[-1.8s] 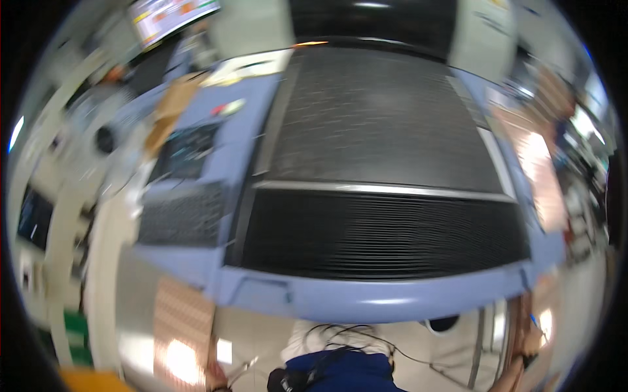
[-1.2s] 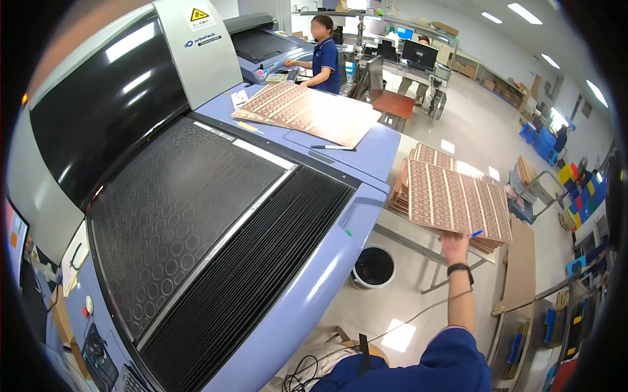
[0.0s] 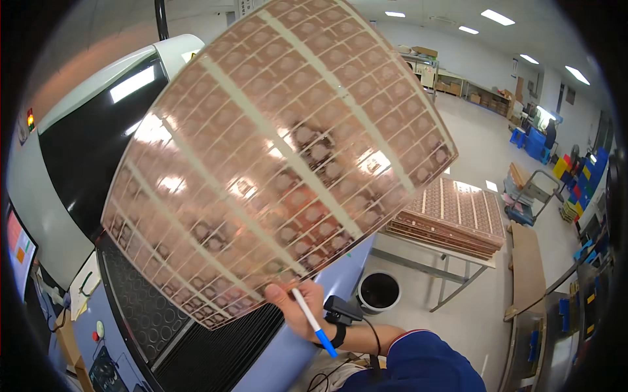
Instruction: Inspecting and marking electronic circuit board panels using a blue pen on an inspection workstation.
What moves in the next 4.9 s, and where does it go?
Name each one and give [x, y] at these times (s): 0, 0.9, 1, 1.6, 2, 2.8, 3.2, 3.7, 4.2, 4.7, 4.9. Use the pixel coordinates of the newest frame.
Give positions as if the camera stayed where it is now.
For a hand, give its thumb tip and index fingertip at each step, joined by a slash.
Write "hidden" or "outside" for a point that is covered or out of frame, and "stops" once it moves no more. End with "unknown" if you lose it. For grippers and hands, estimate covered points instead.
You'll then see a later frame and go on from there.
white pen with blue cap: [314, 322] [367, 266] [370, 266] [196, 249] [215, 297] [220, 316] [220, 319] [220, 318] [214, 311] [229, 332] [224, 334]
copper circuit board panel: [275, 162] [233, 230] [225, 256] [150, 248] [164, 276] [163, 287] [163, 285] [161, 286] [88, 259] stops
left hand: outside outside outside outside outside outside outside outside [176, 345]/[164, 335] [203, 341]/[193, 332] [200, 344]/[191, 337]
right hand: [271, 284]/[266, 283] [329, 256]/[321, 242] [321, 265]/[310, 250] [175, 260]/[171, 240] [204, 305]/[203, 287] [210, 324]/[200, 305] [212, 328]/[198, 304] [211, 325]/[200, 305] [197, 313]/[185, 298] [211, 334]/[194, 324] [209, 336]/[189, 327]

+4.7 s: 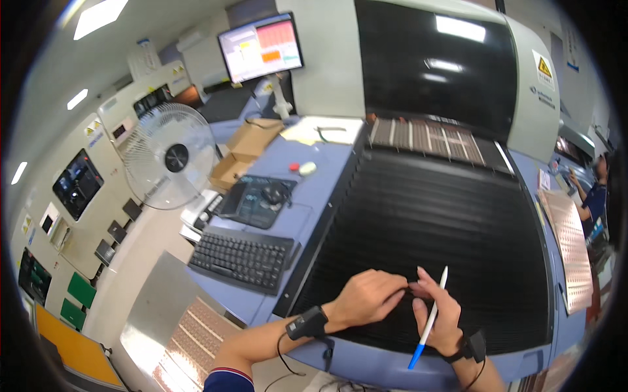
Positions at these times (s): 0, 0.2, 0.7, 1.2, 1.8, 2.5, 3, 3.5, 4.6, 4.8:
white pen with blue cap: [430, 318] [431, 319] [424, 322] [417, 323] [415, 322] [414, 321] [397, 321] [398, 326] [417, 321] [413, 321]
left hand: [399, 294]/[404, 282] [393, 293]/[399, 284] [394, 303]/[396, 297] [393, 312]/[394, 308] [393, 313]/[394, 309] [390, 307]/[394, 303] [383, 309]/[386, 306] [385, 317]/[385, 311] [401, 314]/[399, 309] [397, 315]/[396, 309]
right hand: [413, 301]/[419, 282] [413, 301]/[418, 283] [407, 306]/[410, 287] [406, 306]/[408, 288] [404, 307]/[406, 287] [407, 305]/[406, 286] [390, 309]/[393, 288] [386, 318]/[390, 299] [408, 305]/[402, 292] [402, 307]/[398, 295]

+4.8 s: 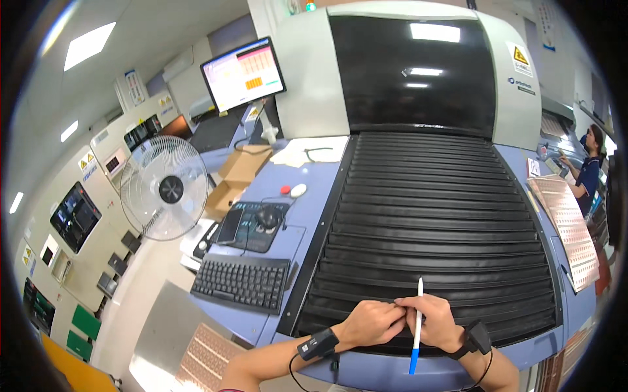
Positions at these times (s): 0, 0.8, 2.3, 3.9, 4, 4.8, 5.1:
white pen with blue cap: [418, 325] [414, 321] [453, 270] [446, 287] [447, 287] [430, 289] [429, 283]
copper circuit board panel: hidden hidden [415, 229] [422, 232] [425, 233] [428, 234] [434, 230]
left hand: [402, 321]/[401, 315] [396, 312]/[395, 307] [340, 234]/[336, 222] [368, 274]/[352, 253] [368, 276]/[352, 255] [229, 291]/[215, 285] [324, 287]/[321, 273]
right hand: [406, 313]/[401, 301] [405, 305]/[401, 296] [446, 271]/[452, 244] [438, 273]/[446, 264] [439, 275]/[446, 267] [422, 283]/[437, 271] [421, 277]/[429, 258]

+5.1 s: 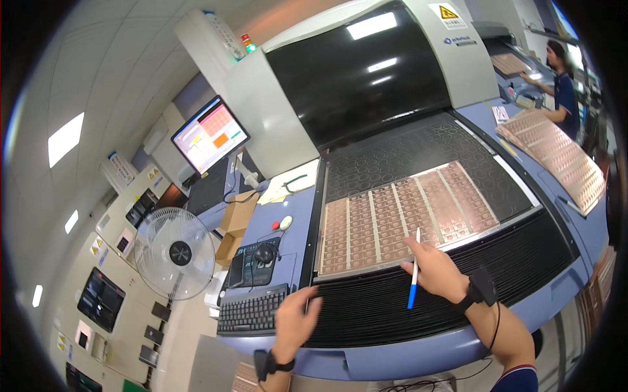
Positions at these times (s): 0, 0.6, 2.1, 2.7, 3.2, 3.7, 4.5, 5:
white pen with blue cap: [415, 269] [403, 306] [397, 311] stops
left hand: [318, 300]/[313, 289] [380, 301]/[383, 291] [378, 300]/[377, 295] [379, 298]/[378, 292] stops
right hand: [404, 266]/[408, 246] [383, 304]/[381, 277] [387, 303]/[377, 281] stops

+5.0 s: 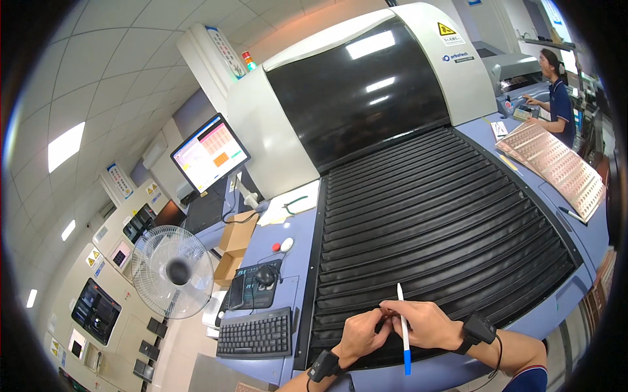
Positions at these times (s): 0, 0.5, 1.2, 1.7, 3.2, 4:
white pen with blue cap: [404, 329] [405, 329] [410, 326] [420, 314] [470, 346] [500, 321]
copper circuit board panel: hidden hidden hidden [358, 164] [316, 338] [358, 338]
left hand: [390, 319]/[387, 314] [390, 320]/[386, 314] [392, 318]/[389, 311] [379, 304]/[376, 296] [363, 372]/[341, 351] [296, 380]/[291, 365]
right hand: [395, 320]/[386, 303] [396, 321]/[386, 304] [397, 320]/[390, 302] [408, 304]/[400, 287] [447, 340]/[450, 310] [466, 330]/[469, 330]

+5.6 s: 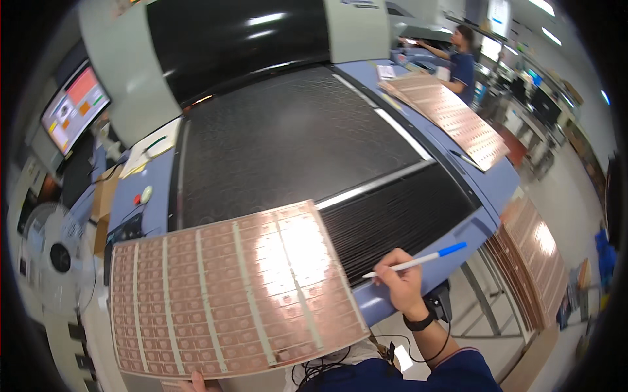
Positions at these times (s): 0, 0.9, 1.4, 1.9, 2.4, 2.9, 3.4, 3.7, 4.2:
white pen with blue cap: [415, 262] [437, 247] [489, 277] [513, 291] [546, 323] [548, 304] [332, 195] [330, 219] [324, 230]
copper circuit board panel: [235, 294] outside outside outside stops
copper circuit board panel: [535, 253] hidden hidden [531, 257] [547, 262] [534, 143] [248, 162] [245, 190] [237, 192]
left hand: [187, 368]/[187, 349] outside outside outside [175, 352]/[174, 335] [185, 354]/[183, 339] [190, 352]/[192, 342] [188, 356]/[192, 345] [195, 288]/[182, 275]
right hand: [377, 268]/[378, 271] [408, 249]/[409, 251] [498, 230]/[497, 231] [517, 288]/[521, 290] [547, 297]/[546, 295] [555, 254]/[558, 241] [317, 183]/[313, 170] [310, 221]/[311, 202] [306, 237]/[303, 210]

